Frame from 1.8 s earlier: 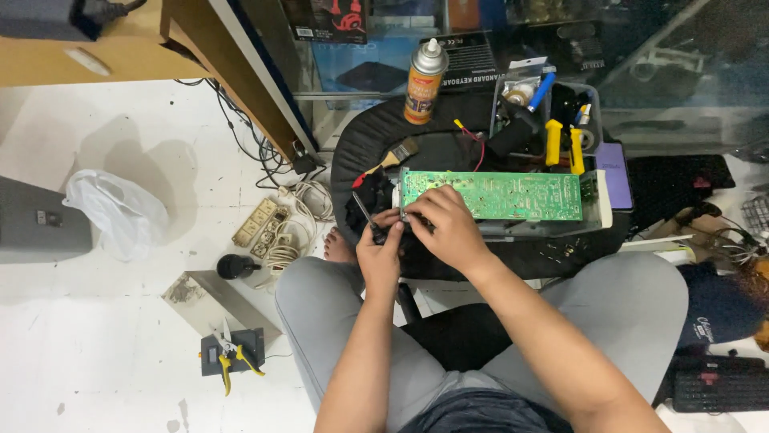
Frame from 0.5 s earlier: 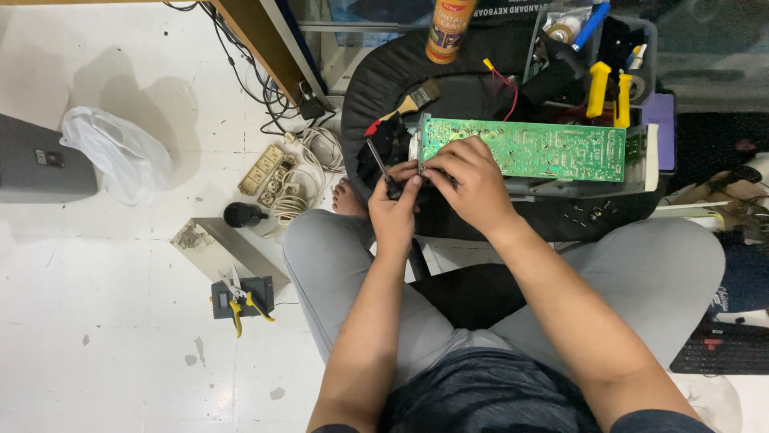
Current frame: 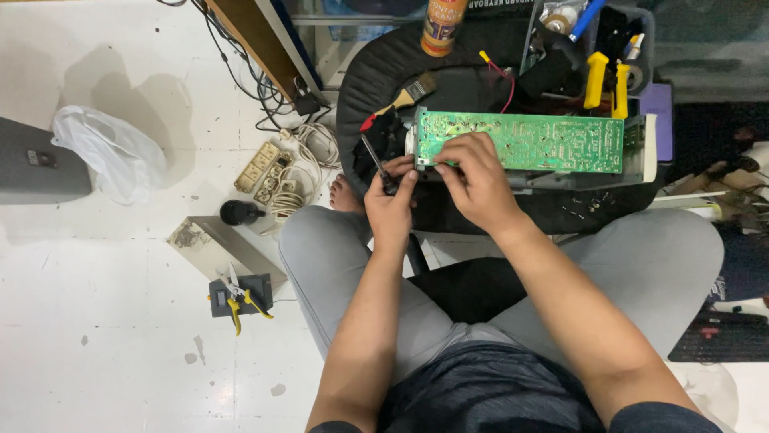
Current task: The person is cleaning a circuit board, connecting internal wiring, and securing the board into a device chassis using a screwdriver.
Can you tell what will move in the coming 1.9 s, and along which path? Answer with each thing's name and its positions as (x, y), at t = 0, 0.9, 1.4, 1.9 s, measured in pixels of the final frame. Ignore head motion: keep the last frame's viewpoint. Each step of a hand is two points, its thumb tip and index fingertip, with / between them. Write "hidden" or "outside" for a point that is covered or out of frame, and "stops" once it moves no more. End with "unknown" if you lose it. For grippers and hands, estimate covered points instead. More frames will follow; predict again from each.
black-handled screwdriver: (383, 174) (362, 174) (370, 157) (371, 159)
left hand: (414, 170)/(411, 167) (349, 164)/(371, 155) (356, 150)/(377, 139) (357, 151)/(378, 143)
right hand: (438, 163)/(433, 159) (534, 212)/(537, 207) (604, 212)/(609, 189) (589, 218)/(598, 203)

